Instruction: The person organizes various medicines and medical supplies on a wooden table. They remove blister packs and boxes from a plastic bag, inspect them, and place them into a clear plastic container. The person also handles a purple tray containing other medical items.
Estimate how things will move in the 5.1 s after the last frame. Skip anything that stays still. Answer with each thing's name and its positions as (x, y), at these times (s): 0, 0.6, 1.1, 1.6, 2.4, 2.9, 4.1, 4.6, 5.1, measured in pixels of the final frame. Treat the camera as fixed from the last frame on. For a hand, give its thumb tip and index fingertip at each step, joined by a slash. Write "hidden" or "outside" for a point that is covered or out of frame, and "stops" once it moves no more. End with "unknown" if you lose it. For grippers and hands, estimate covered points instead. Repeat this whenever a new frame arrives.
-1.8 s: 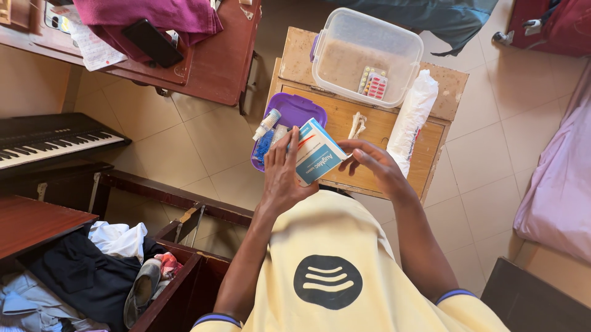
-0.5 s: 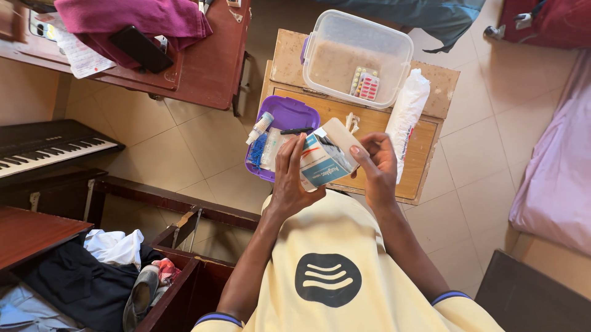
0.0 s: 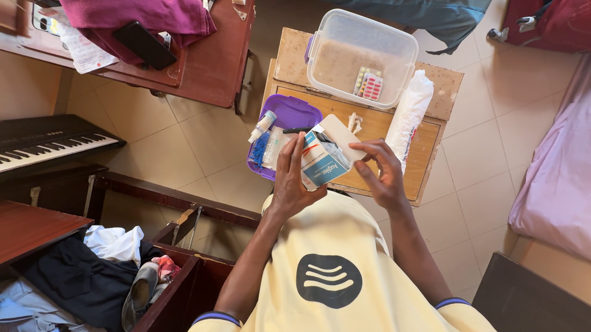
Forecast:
blue and white medicine box: (323, 159) (324, 158) (325, 160) (323, 160) (312, 157) (379, 42) (374, 43) (376, 48) (381, 44)
left hand: (324, 184)/(299, 134) (323, 185)/(302, 133) (320, 190)/(308, 139) (319, 191)/(307, 140) (319, 183)/(292, 142) (323, 169)/(306, 142) (303, 178)/(300, 166) stops
right hand: (358, 162)/(353, 147) (353, 161)/(348, 146) (348, 156)/(347, 142) (348, 154)/(344, 143) (333, 159)/(333, 145) (402, 55)/(410, 22) (390, 51)/(388, 18) (393, 57)/(395, 18) (401, 50)/(409, 17)

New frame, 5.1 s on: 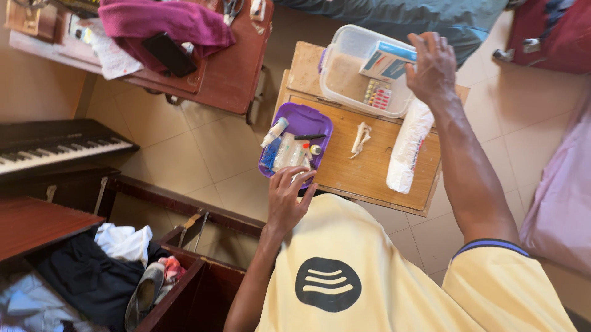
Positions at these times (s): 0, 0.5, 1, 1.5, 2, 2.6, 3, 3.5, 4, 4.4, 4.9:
small white bottle with yellow label: (315, 149) (315, 149) (315, 149) (315, 149) (315, 149) (315, 149) (315, 149) (315, 149) (316, 149) (342, 143) (317, 160)
clear spray bottle with white nozzle: (274, 132) (274, 132) (274, 132) (274, 132) (274, 132) (285, 131) (284, 131) (284, 131) (288, 125) (282, 136) (290, 133)
left hand: (315, 185)/(312, 173) (316, 188)/(314, 174) (303, 180)/(300, 169) (282, 170)/(274, 168) (279, 178)/(272, 173) (270, 160)/(260, 155) (296, 167)/(289, 162) (298, 168)/(293, 167) (293, 131)/(281, 122) (287, 144)/(279, 135) (316, 173)/(314, 151)
right hand: (408, 67)/(415, 38) (406, 78)/(419, 47) (425, 100)/(425, 91) (296, 160)/(293, 143) (293, 150)/(288, 144) (302, 144)/(289, 137) (315, 157)/(315, 152) (365, 141)/(346, 139) (317, 160)/(320, 141) (345, 149)/(340, 144) (318, 169)/(321, 153)

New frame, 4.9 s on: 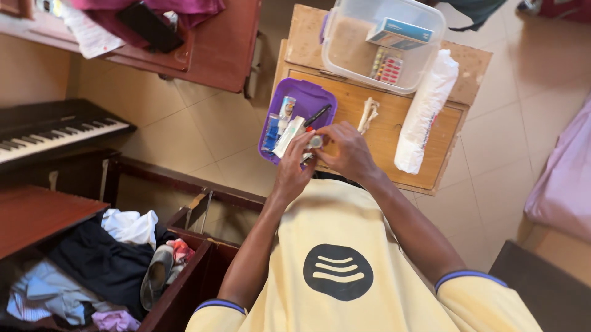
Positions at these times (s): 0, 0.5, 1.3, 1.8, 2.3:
small white bottle with yellow label: (315, 142) (253, 158) (279, 134) (322, 125) (338, 128)
clear spray bottle with white nozzle: (286, 113) (281, 121) (292, 127) (339, 121) (368, 3)
left hand: (314, 155)/(312, 132) (263, 163)/(253, 149) (293, 142)/(279, 114) (343, 139)/(331, 109) (348, 132)/(347, 115)
right hand: (316, 151)/(320, 134) (293, 116)/(276, 114) (300, 138)/(295, 119) (343, 126)/(341, 107) (373, 2)/outside

